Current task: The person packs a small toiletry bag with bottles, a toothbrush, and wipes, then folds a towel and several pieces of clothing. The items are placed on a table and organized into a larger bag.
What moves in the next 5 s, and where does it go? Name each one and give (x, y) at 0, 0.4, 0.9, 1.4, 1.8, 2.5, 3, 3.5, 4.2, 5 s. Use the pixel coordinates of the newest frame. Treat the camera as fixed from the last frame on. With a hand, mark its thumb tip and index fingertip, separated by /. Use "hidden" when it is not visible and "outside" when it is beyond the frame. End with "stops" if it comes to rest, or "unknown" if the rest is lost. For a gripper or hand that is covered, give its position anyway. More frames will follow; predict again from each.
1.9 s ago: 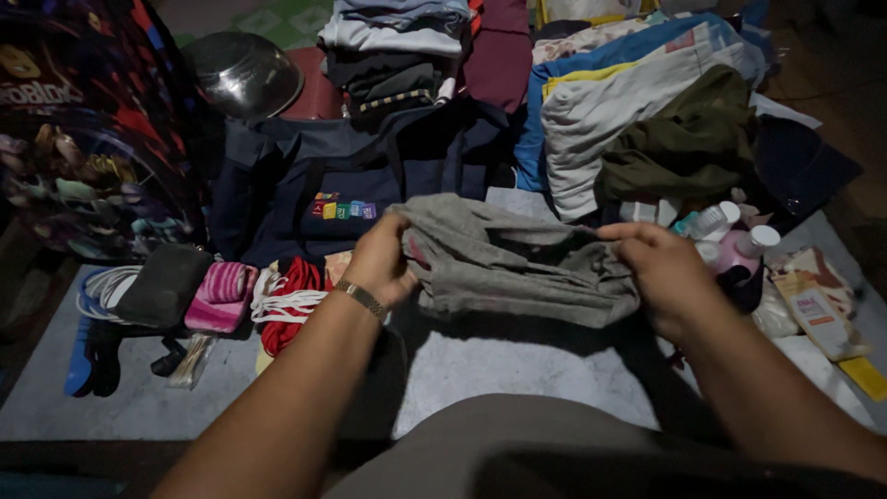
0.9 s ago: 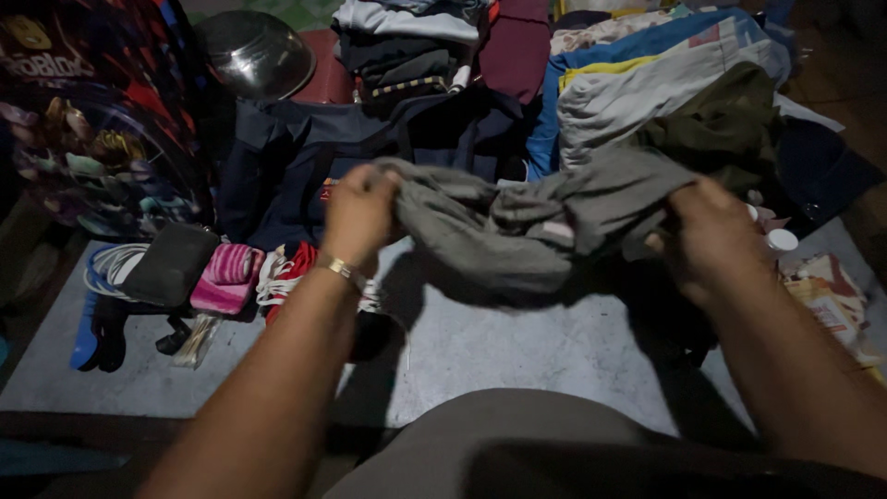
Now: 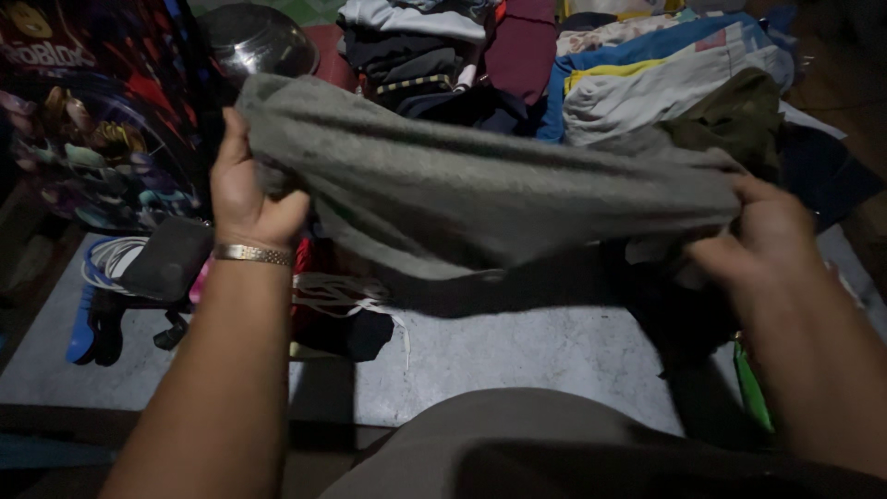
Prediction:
gray shorts: (478, 187) (480, 247) (411, 216) (445, 214) (466, 221) (484, 260) (486, 260) (493, 242) (541, 309) (553, 256)
left hand: (225, 118)/(278, 97) (395, 182)/(436, 189) (366, 132)/(409, 132) (396, 106)/(437, 100) (473, 160)/(493, 143) (539, 230)/(550, 193) (478, 235)/(471, 201) (279, 158)/(352, 159) (533, 254)/(534, 240) (389, 214)/(395, 193)
right hand: (733, 173)/(712, 154) (653, 214)/(635, 196) (586, 257)/(562, 250) (529, 244)/(518, 220) (572, 192)/(552, 194) (600, 187)/(593, 171) (587, 210)/(560, 214) (703, 151)/(693, 147) (544, 260)/(531, 222) (755, 127)/(736, 122)

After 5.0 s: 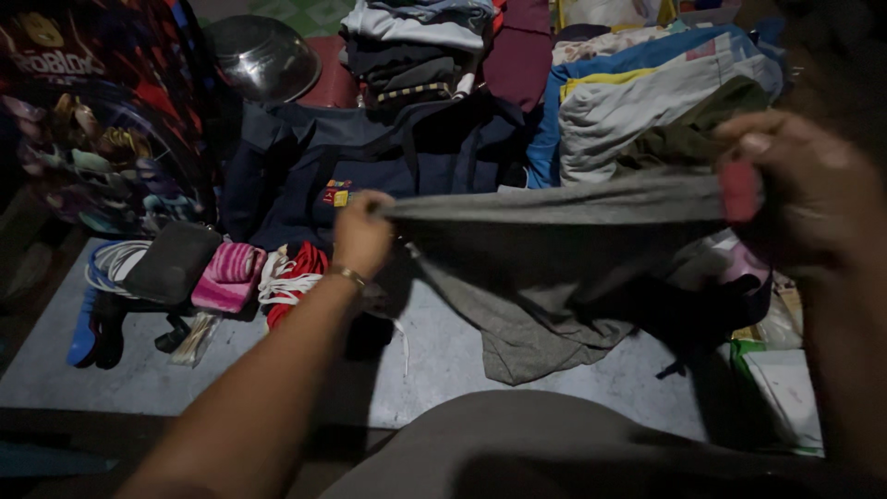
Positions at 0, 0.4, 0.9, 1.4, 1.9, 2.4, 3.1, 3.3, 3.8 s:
gray shorts: (547, 263) (502, 221) (551, 250) (538, 242) (537, 233) (544, 240) (545, 236) (538, 238) (539, 248)
left hand: (386, 219)/(392, 198) (343, 144)/(359, 146) (403, 257)/(398, 253) (380, 212)/(364, 207) (361, 195)/(365, 199) (371, 203)/(384, 202) (378, 199)/(383, 187) (365, 194)/(362, 187) (372, 221)/(387, 202)
right hand: (744, 141)/(726, 136) (698, 197)/(701, 197) (742, 167)/(748, 158) (747, 170)/(745, 163) (755, 167)/(738, 159) (774, 147)/(752, 163) (758, 162)/(759, 178) (750, 169)/(753, 182) (758, 173)/(752, 176)

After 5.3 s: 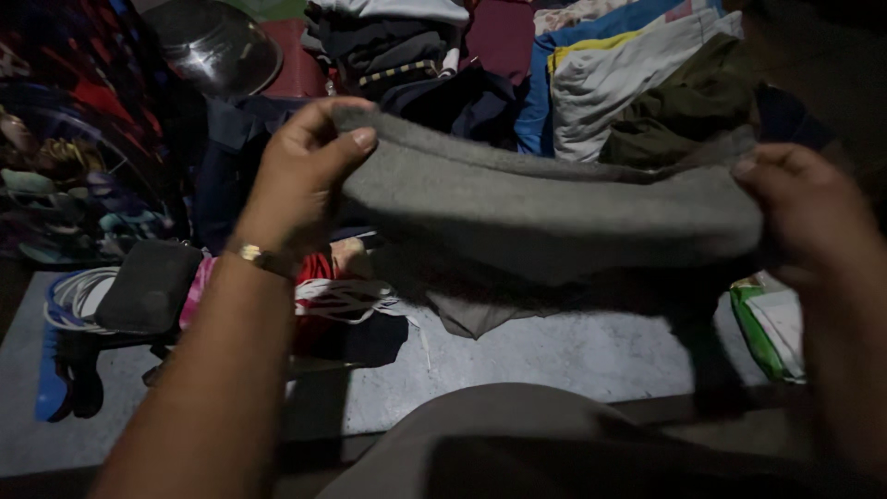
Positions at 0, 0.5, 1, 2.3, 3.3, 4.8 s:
gray shorts: (541, 215) (488, 224) (513, 206) (498, 227) (523, 142) (524, 206)
left hand: (372, 138)/(374, 117) (356, 166)/(425, 193) (325, 110)/(382, 126) (395, 131)/(429, 140) (343, 79)/(348, 65) (524, 201)/(492, 159)
right hand: (749, 168)/(746, 162) (632, 176)/(579, 193) (720, 133)/(669, 129) (629, 187)/(593, 204) (705, 71)/(695, 76) (528, 218)/(541, 125)

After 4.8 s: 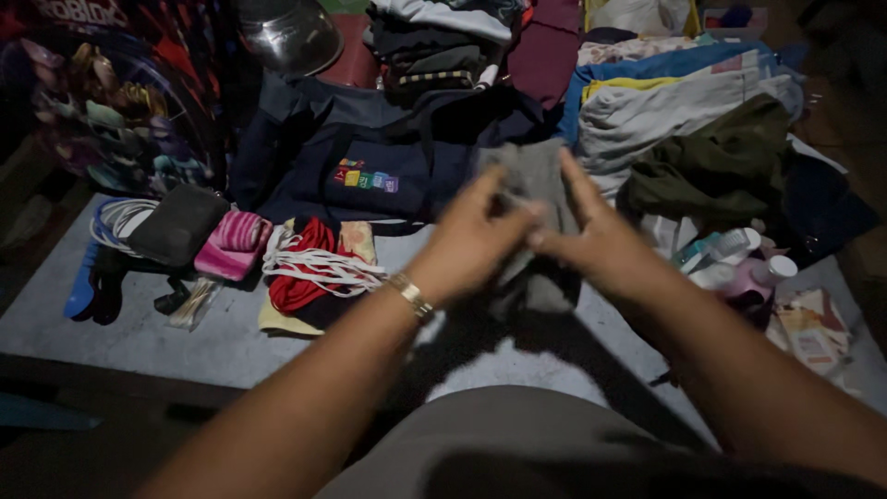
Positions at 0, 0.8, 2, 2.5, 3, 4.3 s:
gray shorts: (534, 222) (558, 183) (506, 279) (499, 292) stops
olive green garment: (710, 164) (710, 164) (710, 164) (698, 163) (713, 78) (490, 208)
left hand: (533, 216)/(512, 172) (494, 189)/(495, 168) (486, 301)/(483, 307) (459, 302)/(429, 267) (481, 239)/(469, 226) (478, 105)/(494, 115)
right hand: (535, 234)/(566, 149) (612, 186)/(613, 153) (505, 351)/(488, 299) (692, 206)/(727, 141) (749, 105)/(767, 68) (597, 179)/(593, 115)

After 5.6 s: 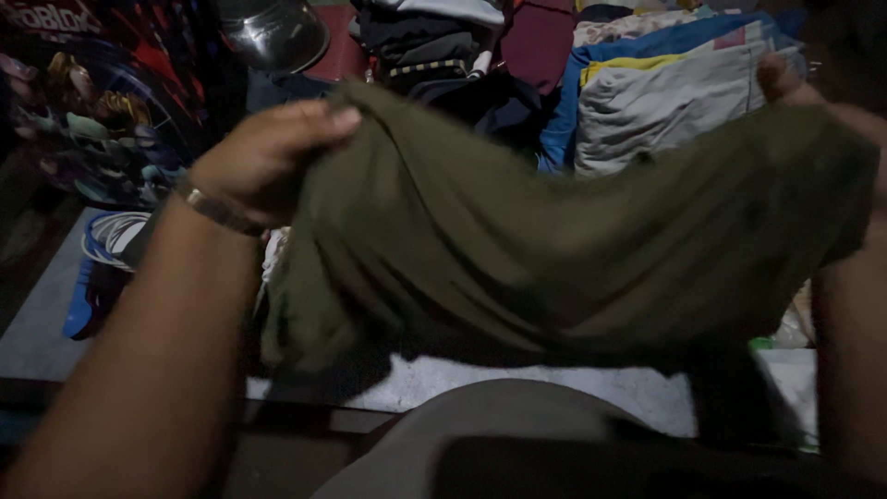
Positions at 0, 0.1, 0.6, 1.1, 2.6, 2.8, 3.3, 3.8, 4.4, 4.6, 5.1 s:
olive green garment: (541, 243) (533, 195) (508, 277) (464, 260) (515, 121) (507, 148) (493, 208) (498, 206) (553, 197) (541, 205) (532, 201)
left hand: (341, 119)/(385, 133) (305, 78)/(373, 88) (324, 182)/(391, 205) (361, 224)/(389, 228) unknown
right hand: (802, 99)/(759, 96) (792, 100)/(741, 102) (670, 170)/(609, 184) (588, 234)/(557, 250) (766, 7)/outside (735, 20)/outside (555, 139)/(508, 81) (555, 139)/(528, 88) (582, 81)/(555, 108) (570, 90)/(527, 122) (615, 112)/(555, 128)

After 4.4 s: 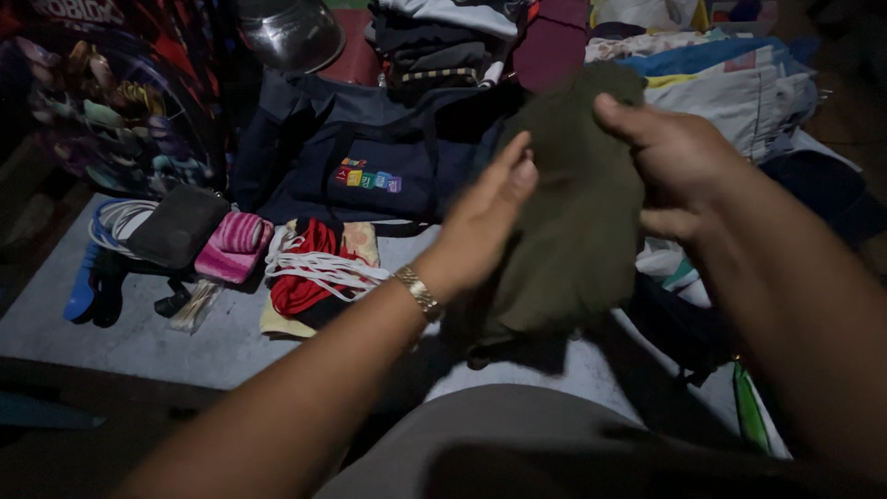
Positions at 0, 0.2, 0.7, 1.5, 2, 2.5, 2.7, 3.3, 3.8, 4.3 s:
olive green garment: (568, 215) (556, 222) (547, 217) (570, 141) (506, 297) (498, 305) (492, 308) (503, 304) (565, 345) (569, 346)
left hand: (519, 169)/(517, 141) (530, 170)/(512, 127) (491, 150)/(532, 175) (501, 159)/(502, 146) (479, 297)/(471, 300) (457, 305)/(422, 288) (474, 301)/(467, 291) (475, 304)/(506, 268) (411, 226)/(399, 220) (364, 275)/(350, 244)
right hand: (603, 102)/(574, 126) (591, 111)/(546, 139) (634, 134)/(572, 145) (666, 134)/(654, 120) (555, 305)/(563, 303) (551, 318)/(579, 283) (528, 317)/(545, 261) (522, 326)/(526, 245) (578, 342)/(579, 319) (576, 340)/(590, 318)

